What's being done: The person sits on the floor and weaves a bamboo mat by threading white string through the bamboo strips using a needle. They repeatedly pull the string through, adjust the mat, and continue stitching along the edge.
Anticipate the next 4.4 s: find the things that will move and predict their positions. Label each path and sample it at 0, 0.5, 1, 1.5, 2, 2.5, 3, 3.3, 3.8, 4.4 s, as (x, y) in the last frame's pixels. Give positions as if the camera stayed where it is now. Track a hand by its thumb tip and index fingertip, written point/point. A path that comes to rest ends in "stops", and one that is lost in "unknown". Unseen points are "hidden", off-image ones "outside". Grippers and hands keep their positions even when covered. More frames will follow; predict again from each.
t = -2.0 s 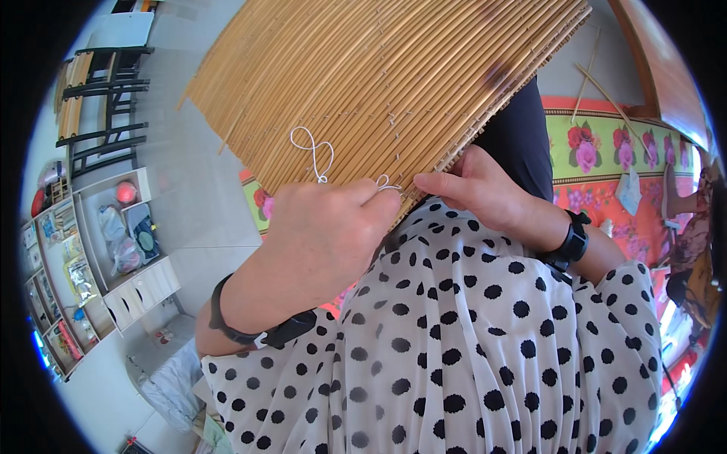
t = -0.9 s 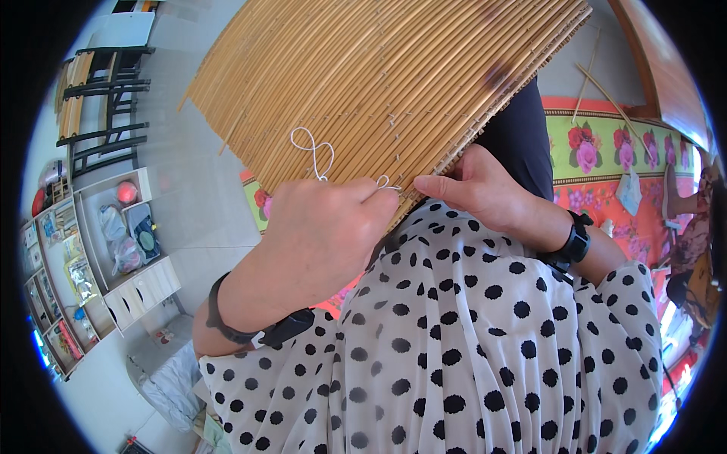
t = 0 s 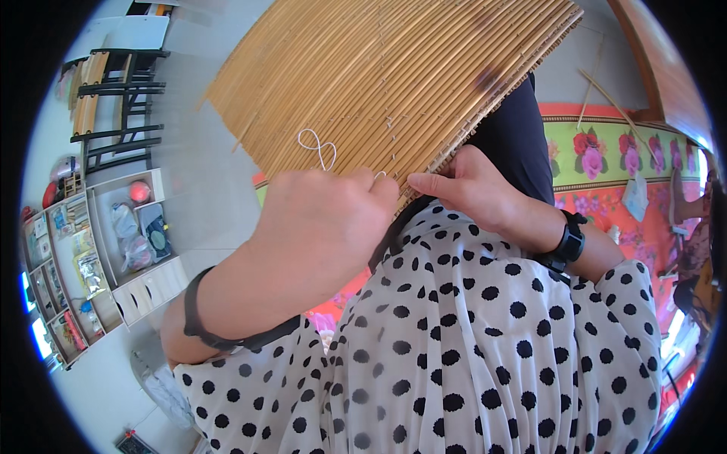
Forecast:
bamboo mat: (375, 68) (379, 63) (380, 63) (379, 65) (378, 63) (375, 70) (360, 81) (358, 73) (332, 79) (304, 75)
white string: (320, 150) (324, 147) (324, 148) (324, 149) (326, 153) (326, 157) (334, 138) (334, 138) (317, 137) (298, 127)
metal needle: hidden hidden hidden hidden hidden hidden (422, 187) (419, 174) (361, 200) (307, 225)
left hand: (360, 215)/(360, 207) (361, 213)/(361, 203) (368, 210)/(366, 205) (389, 203)/(391, 197) (390, 199)/(393, 193) (397, 198)/(397, 195) (394, 209)/(394, 196) (410, 178)/(410, 153) (386, 179)/(401, 172) (327, 217)/(319, 217)
right hand: (407, 179)/(407, 187) (405, 180)/(411, 192) (403, 178)/(413, 201) (403, 181)/(415, 202) (406, 181)/(413, 200) (407, 174)/(407, 185) (397, 148)/(403, 170) (395, 144)/(423, 178) (407, 164)/(369, 148) (332, 125)/(309, 105)

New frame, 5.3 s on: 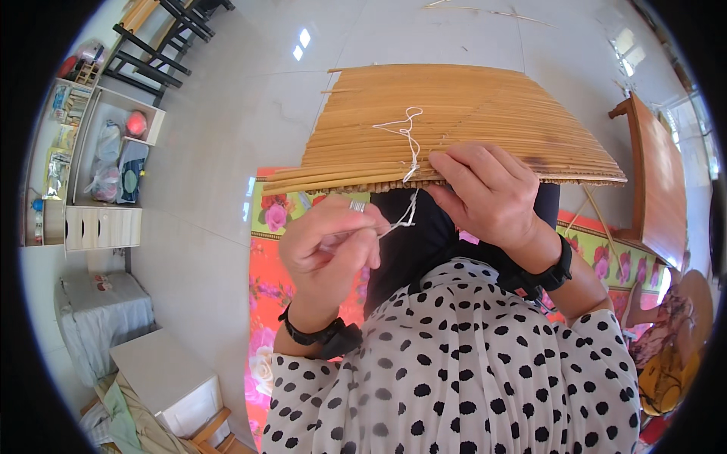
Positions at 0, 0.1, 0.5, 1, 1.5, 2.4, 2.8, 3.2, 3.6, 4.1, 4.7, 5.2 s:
white string: (411, 170) (412, 175) (412, 170) (419, 180) (403, 166) (408, 233) (394, 244) (390, 249) (379, 242) (414, 184) (414, 192) (414, 207)
metal needle: (381, 234) (383, 230) (393, 228) (330, 256) hidden hidden hidden hidden (334, 255) hidden hidden hidden
left hand: (366, 234)/(366, 215) (383, 230)/(383, 214) (395, 224)/(402, 215) (360, 260)/(359, 256) (331, 258)/(332, 257) (390, 223)/(393, 224) (376, 244)/(379, 247) (373, 241)/(377, 241) (338, 251)/(339, 247) (380, 238)/(381, 235) (398, 224)/(407, 213) (407, 219)/(412, 233)
right hand: (435, 183)/(437, 159) (436, 186)/(437, 162) (443, 211)/(438, 191) (446, 205)/(446, 194) (453, 185)/(444, 167) (448, 204)/(441, 186) (450, 210)/(436, 190) (447, 223)/(425, 194) (449, 210)/(433, 187) (449, 201)/(436, 174) (450, 205)/(438, 176) (456, 230)/(437, 201)

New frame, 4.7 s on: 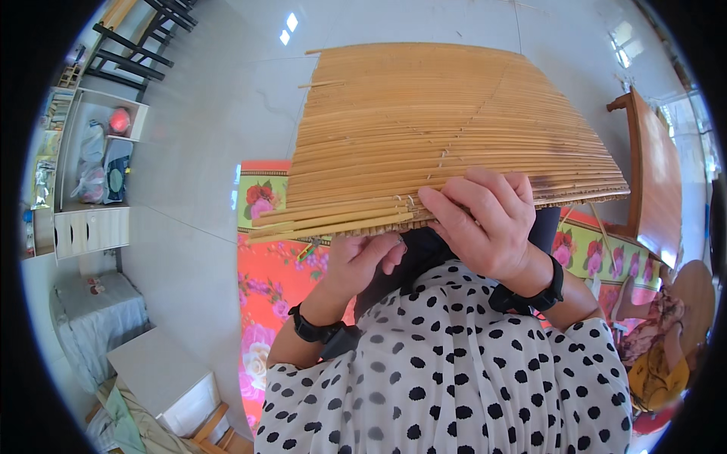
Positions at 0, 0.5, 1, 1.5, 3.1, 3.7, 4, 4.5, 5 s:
bamboo mat: (440, 123) (434, 126) (433, 128) (440, 126) (432, 126) (415, 102) (411, 74) (413, 66) (415, 112)
white string: (404, 204) (408, 230) (383, 257) (403, 192) (403, 185) (415, 137) (439, 93) (442, 89) (390, 189)
metal needle: hidden hidden hidden hidden hidden (408, 150) (434, 109) (437, 101) (394, 195)
left hand: (387, 232)/(397, 220) (397, 227)/(402, 240) (347, 229)/(351, 225) (376, 240)/(384, 236) (384, 229)/(389, 219) (392, 179)/(395, 167) (423, 135)/(420, 128) (427, 120)/(427, 114) (390, 211)/(393, 202)
right hand: (444, 219)/(432, 191) (450, 243)/(429, 215) (443, 223)/(431, 199) (438, 214)/(436, 185) (442, 202)/(434, 181) (435, 125)/(442, 103) (456, 76)/(458, 52) (457, 75)/(461, 55) (411, 180)/(409, 157)

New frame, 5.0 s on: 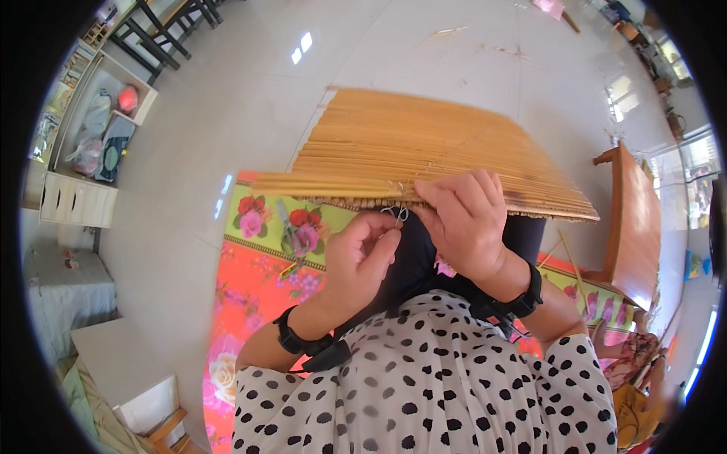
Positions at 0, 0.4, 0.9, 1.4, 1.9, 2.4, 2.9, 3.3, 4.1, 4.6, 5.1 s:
white string: (396, 213) (394, 255) (387, 226) (396, 235) (392, 246) (371, 194) (373, 194) (370, 190) (369, 203) (370, 207) (395, 243)
metal needle: (399, 219) (396, 223) (392, 228) (389, 233) (381, 229) hidden hidden hidden hidden hidden hidden
left hand: (394, 233)/(396, 226) (388, 253)/(384, 251) (388, 248)/(383, 250) (389, 242)/(385, 233) (379, 240)/(379, 225) (385, 226)/(372, 213) (386, 220)/(380, 212) (386, 222)/(379, 203) (379, 220)/(374, 212) (383, 227)/(379, 227) (387, 236)/(381, 233)
right hand: (418, 207)/(422, 186) (415, 244)/(412, 220) (419, 247)/(413, 218) (415, 231)/(410, 200) (411, 227)/(403, 195) (410, 227)/(401, 187) (412, 223)/(403, 185) (410, 219)/(401, 180) (410, 233)/(397, 194) stops

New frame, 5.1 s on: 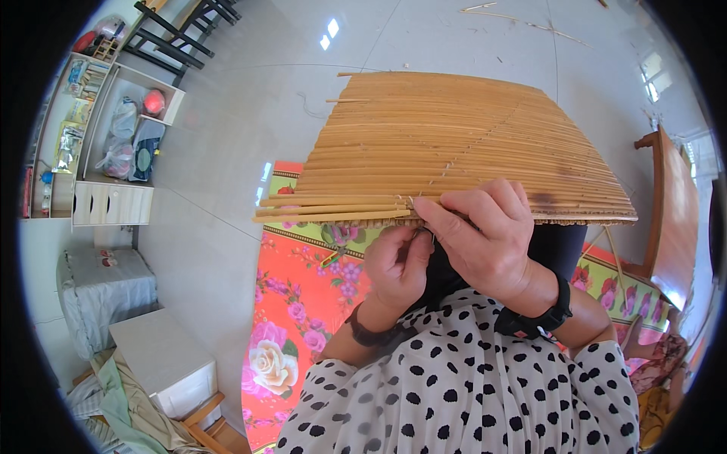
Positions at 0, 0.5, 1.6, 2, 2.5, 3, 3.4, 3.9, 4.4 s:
bamboo mat: (457, 140) (458, 141) (456, 141) (456, 141) (457, 142) (454, 142) (451, 140) (459, 142) (475, 153)
white string: (431, 242) (434, 246) (436, 248) (438, 251) (414, 211) (416, 210) (416, 215) (443, 247) (477, 250)
left hand: (423, 234)/(416, 232) (420, 233)/(413, 233) (424, 239)/(416, 241) (421, 236)/(417, 235) (428, 238)/(429, 238) (431, 237)/(437, 232) (425, 231)/(435, 232) (418, 261)/(417, 233) (437, 280)/(456, 253)
right hand: (446, 237)/(426, 199) (453, 247)/(431, 209) (454, 250)/(431, 211) (456, 254)/(432, 216) (456, 251)/(440, 208) (458, 249)/(440, 207) (456, 244)/(436, 216) (477, 245)/(461, 226) (502, 260)/(494, 247)

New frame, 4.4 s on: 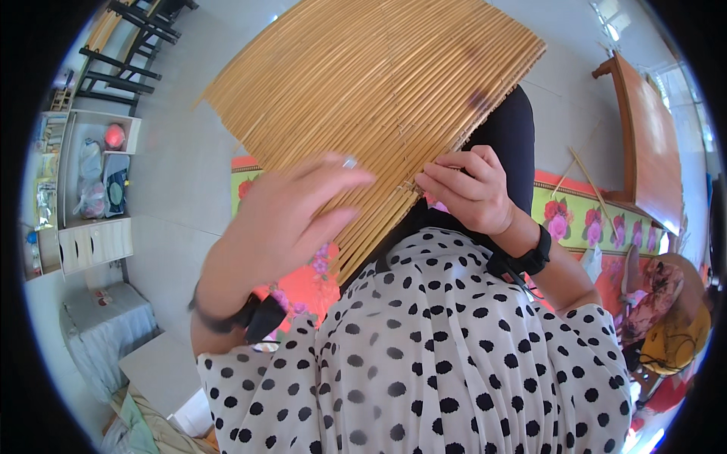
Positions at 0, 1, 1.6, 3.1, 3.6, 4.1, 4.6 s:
white string: (408, 185) hidden (409, 188) (367, 195) (327, 227) (376, 190) (363, 199)
metal needle: (406, 170) hidden hidden hidden hidden (284, 163) hidden
left hand: (353, 215)/(364, 183) (411, 194)/(422, 187) (400, 209)/(407, 202) (346, 198)/(348, 193) (235, 216)/(232, 218) (300, 161)/(304, 158) (331, 184)/(334, 185)
right hand: (440, 191)/(423, 177) (425, 185)/(423, 189) (414, 191)/(421, 202) (421, 191)/(422, 195) (418, 192)/(422, 197) (420, 189)/(417, 192) (422, 184)/(422, 197)

